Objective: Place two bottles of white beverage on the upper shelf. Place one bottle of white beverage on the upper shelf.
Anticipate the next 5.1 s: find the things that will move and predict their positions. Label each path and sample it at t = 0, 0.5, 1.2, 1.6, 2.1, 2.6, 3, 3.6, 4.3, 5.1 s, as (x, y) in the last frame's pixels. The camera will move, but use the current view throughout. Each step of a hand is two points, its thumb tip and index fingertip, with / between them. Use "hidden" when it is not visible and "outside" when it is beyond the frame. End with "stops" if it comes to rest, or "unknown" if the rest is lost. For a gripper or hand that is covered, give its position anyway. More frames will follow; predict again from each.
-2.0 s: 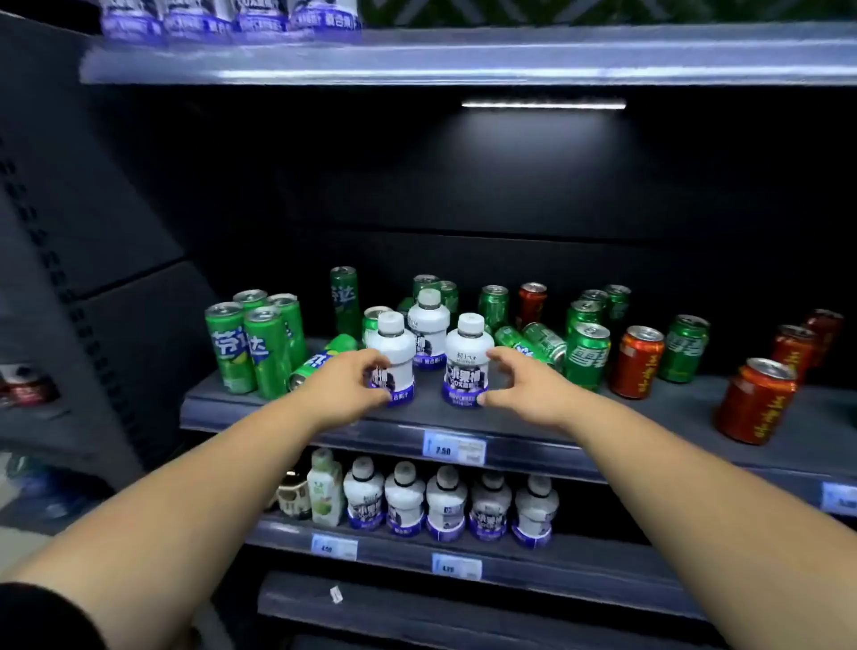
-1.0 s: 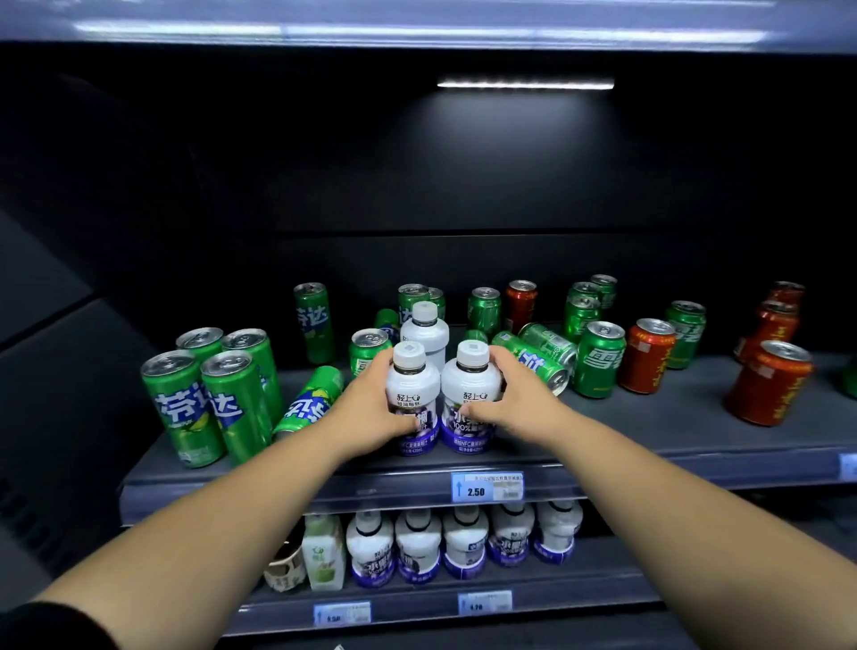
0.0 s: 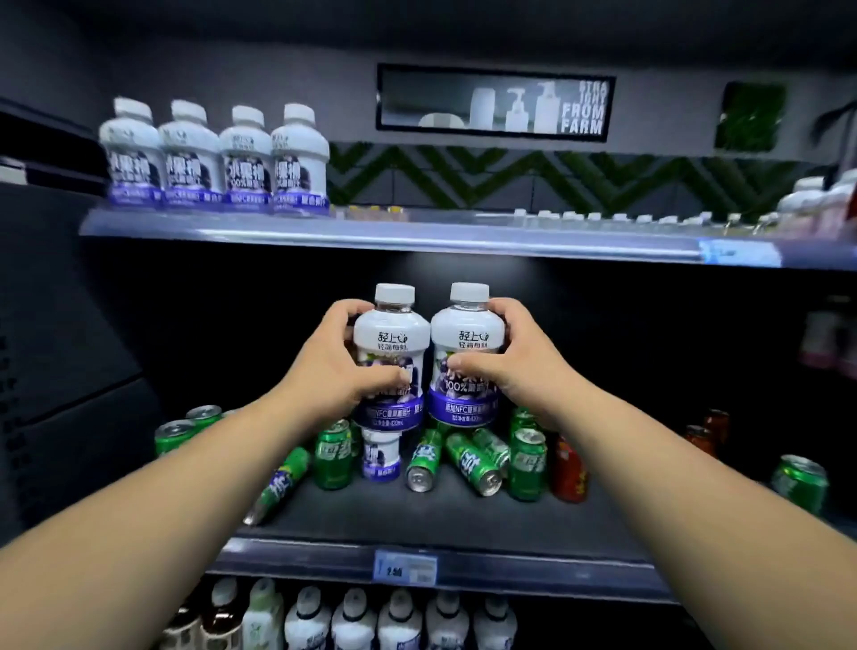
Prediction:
white juice bottle with purple label: (391, 359) (426, 213) (428, 149) (428, 175) (425, 177) (385, 174) (358, 173) stops
white juice bottle with purple label: (466, 357) (512, 217) (489, 148) (488, 170) (479, 179) (441, 176) (424, 177) (418, 174) stops
left hand: (404, 382)/(378, 318) (448, 225)/(417, 170) (440, 154)/(420, 120) (445, 174)/(428, 153) (456, 202)/(423, 153) (407, 199)/(376, 158) (340, 195)/(329, 167) (341, 204)/(335, 165) (345, 244)/(349, 206) (360, 479)/(356, 437)
right hand: (450, 368)/(473, 314) (498, 214)/(520, 174) (464, 144)/(489, 120) (474, 161)/(485, 146) (464, 202)/(486, 162) (424, 202)/(448, 157) (403, 203)/(426, 156) (382, 191)/(442, 123) (382, 247)/(404, 206) (426, 475)/(434, 426)

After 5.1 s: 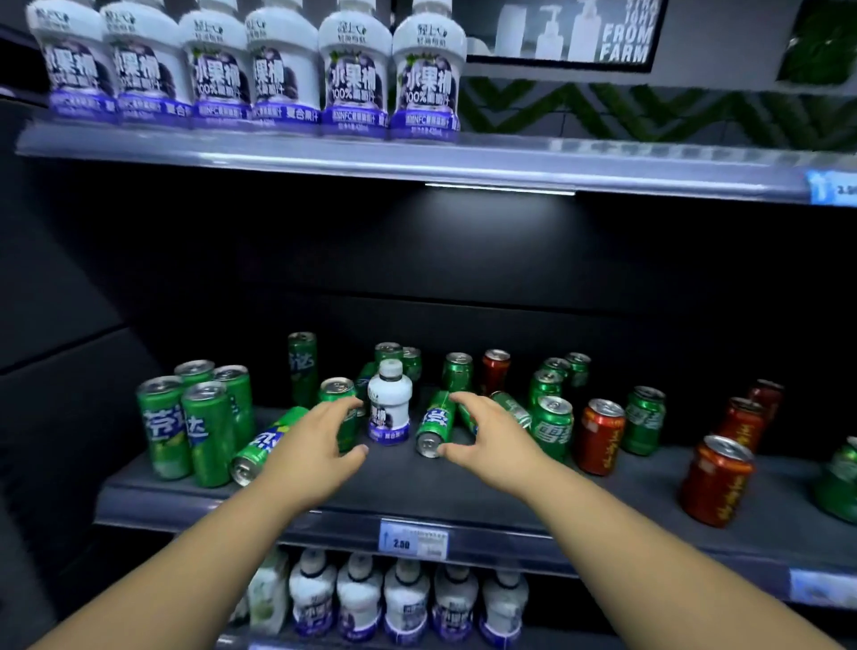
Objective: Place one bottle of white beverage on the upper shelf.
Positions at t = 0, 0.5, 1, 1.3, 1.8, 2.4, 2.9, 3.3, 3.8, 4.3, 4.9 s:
white juice bottle with purple label: (390, 402) (390, 402) (387, 401) (391, 399) (480, 335) (544, 66) (519, 45) (505, 73) (503, 73) (503, 73) (503, 93)
left hand: (364, 449)/(361, 402) (333, 448)/(325, 398) (342, 425)/(327, 391) (333, 416)/(324, 393) (370, 335)/(371, 313) (398, 190)/(431, 151) (411, 213)/(430, 159) (414, 211)/(430, 156) (419, 220)/(422, 153) (421, 217)/(423, 147) (420, 220)/(424, 144)
right hand: (438, 448)/(449, 392) (380, 427)/(399, 385) (372, 410)/(392, 379) (372, 408)/(394, 369) (461, 342)/(483, 285) (514, 40)/(548, 2) (492, 27)/outside (482, 70)/(519, 30) (475, 95)/(537, 67) (467, 112)/(537, 88) (477, 114)/(546, 75)

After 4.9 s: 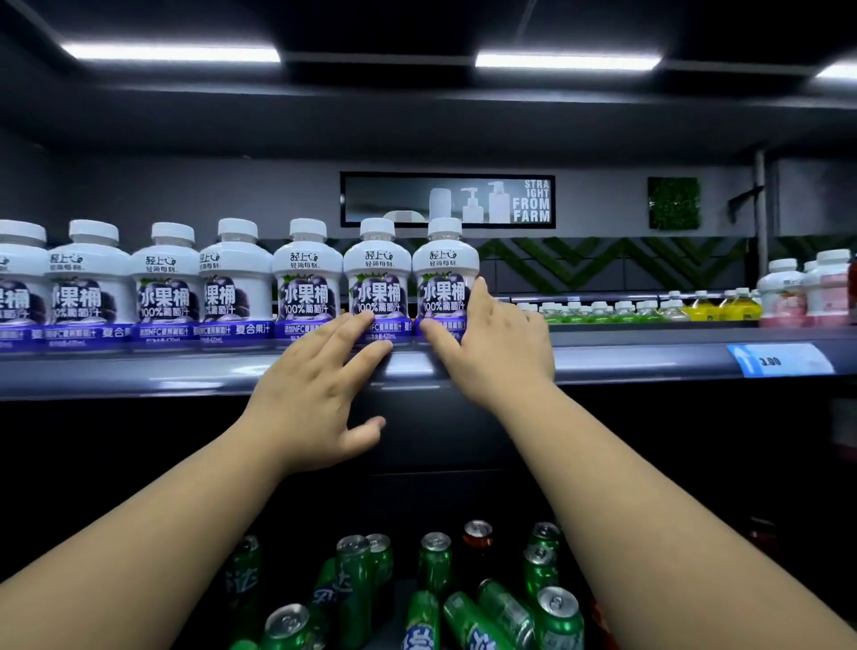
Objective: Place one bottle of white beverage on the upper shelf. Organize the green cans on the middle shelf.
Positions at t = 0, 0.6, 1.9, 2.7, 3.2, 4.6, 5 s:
short green Sprite can: (289, 630) hidden outside outside outside outside outside
short green Sprite can: (558, 622) (558, 622) (558, 622) (558, 622) (557, 640) outside outside
left hand: (379, 423)/(378, 345) outside/(359, 570) outside outside outside outside outside
right hand: (426, 320)/(483, 280) outside/(450, 547) outside/(312, 609) outside (537, 648)/(569, 580) (472, 648)/(475, 580) outside/(394, 599)

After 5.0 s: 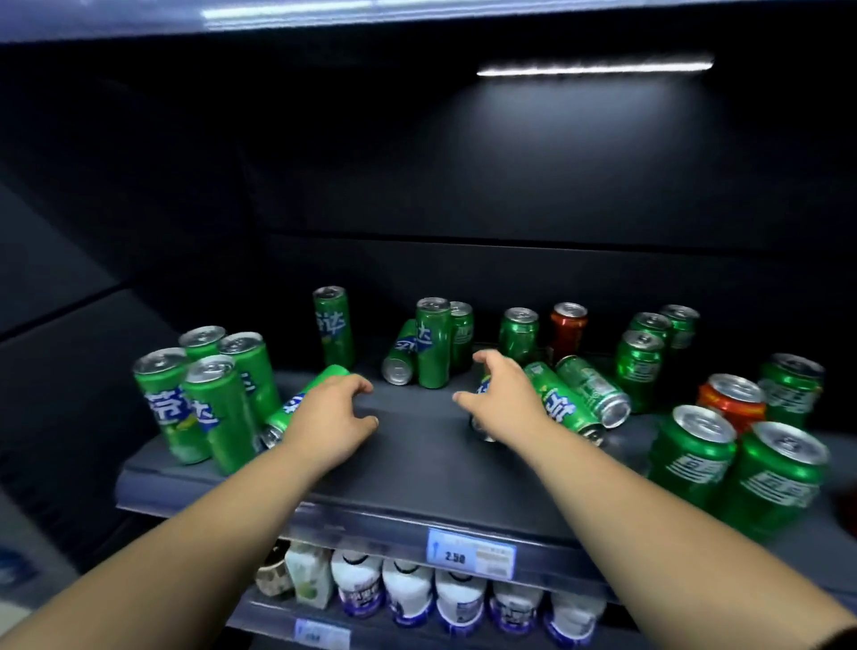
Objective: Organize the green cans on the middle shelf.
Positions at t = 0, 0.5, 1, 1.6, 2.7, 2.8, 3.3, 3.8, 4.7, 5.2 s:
tall green Fanta can: (301, 405) (301, 405) (301, 405) (333, 424) (328, 424) (330, 399) (295, 385) (249, 415) (261, 387) (258, 385)
tall green Fanta can: (433, 343) (433, 343) (431, 342) (418, 380) (420, 411) (413, 409) (376, 403) (331, 422) (324, 386) (318, 391)
left hand: (374, 424)/(369, 397) (358, 338)/(352, 303) (361, 412)/(353, 371) (347, 457)/(340, 403) (348, 397)/(338, 364) (332, 390)/(351, 348) (289, 369)/(335, 338) (262, 392)/(309, 362) (281, 366)/(311, 332) (274, 369)/(310, 336)
right hand: (455, 396)/(473, 356) (412, 334)/(437, 297) (417, 328)/(439, 293) (408, 370)/(421, 330) (414, 399)/(420, 348) (407, 398)/(414, 347) (377, 396)/(378, 350) (342, 418)/(342, 373) (319, 378)/(336, 323) (317, 381)/(322, 336)

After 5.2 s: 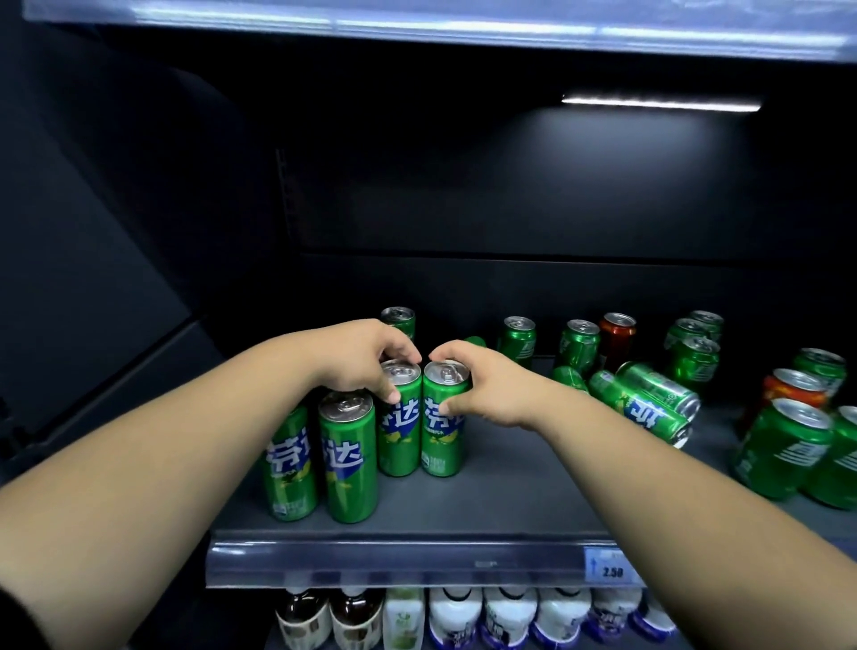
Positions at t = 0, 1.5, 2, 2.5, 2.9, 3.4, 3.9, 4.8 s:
tall green Fanta can: (399, 418) (421, 399) stops
tall green Fanta can: (445, 418) (455, 401) stops
tall green Fanta can: (398, 323) (402, 341) (408, 343) (479, 320) (559, 405) (606, 442) (601, 443) (429, 466)
tall green Fanta can: (475, 343) (477, 366) (471, 363) (536, 379) (641, 438) (655, 448) (655, 449) (476, 459)
left hand: (395, 399)/(419, 361) (405, 342)/(399, 307) (413, 346)/(411, 313) (483, 314)/(489, 270) (564, 388)/(573, 346) (622, 430)/(613, 377) (613, 426)/(595, 383) (446, 457)/(430, 397)
right hand: (439, 408)/(430, 360) (464, 383)/(483, 355) (466, 382)/(489, 355) (537, 377)/(568, 337) (615, 400)/(644, 351) (650, 418)/(639, 379) (666, 425)/(635, 380) (470, 436)/(468, 379)

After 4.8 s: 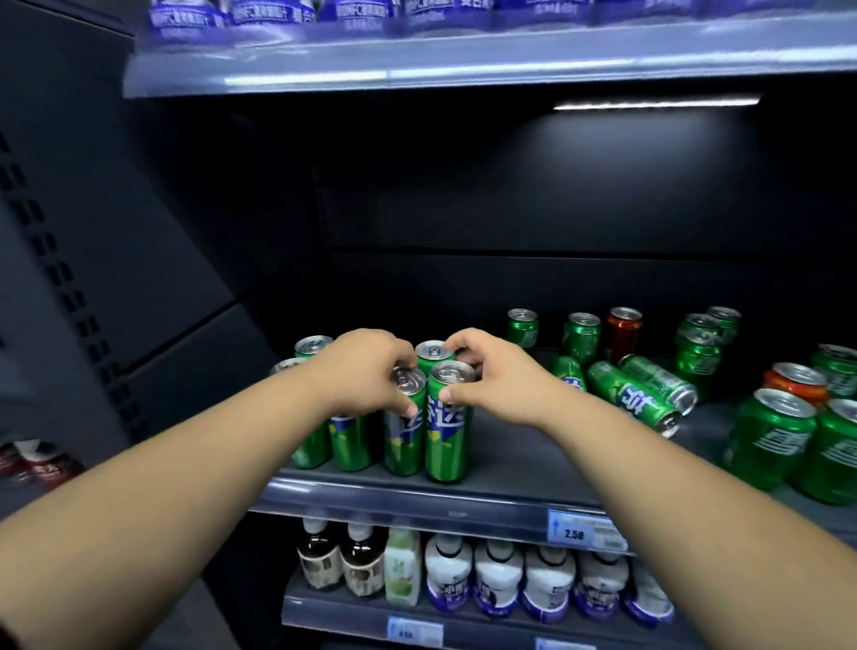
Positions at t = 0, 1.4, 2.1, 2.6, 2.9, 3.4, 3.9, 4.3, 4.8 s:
tall green Fanta can: (404, 422) (378, 423) (416, 398) stops
tall green Fanta can: (569, 375) (569, 375) (569, 375) (577, 385) (571, 382) (562, 391) (580, 399) (581, 398) (535, 406)
tall green Fanta can: (633, 399) (633, 399) (625, 394) (606, 393) (612, 392) (594, 402) (597, 401) (597, 401) (556, 407)
left hand: (417, 415)/(413, 368) (416, 420)/(421, 363) (594, 424)/(581, 380) (602, 410)/(565, 388) (578, 400)/(558, 368) (579, 372)/(568, 334) (601, 392)/(595, 348) (604, 379)/(591, 345) (544, 389)/(547, 350)
right hand: (437, 398)/(443, 354) (425, 412)/(442, 375) (624, 414)/(641, 387) (635, 426)/(648, 397) (647, 414)/(657, 382) (625, 376)/(609, 342) (635, 380)/(607, 333) (631, 381)/(614, 338) (586, 385)/(573, 348)

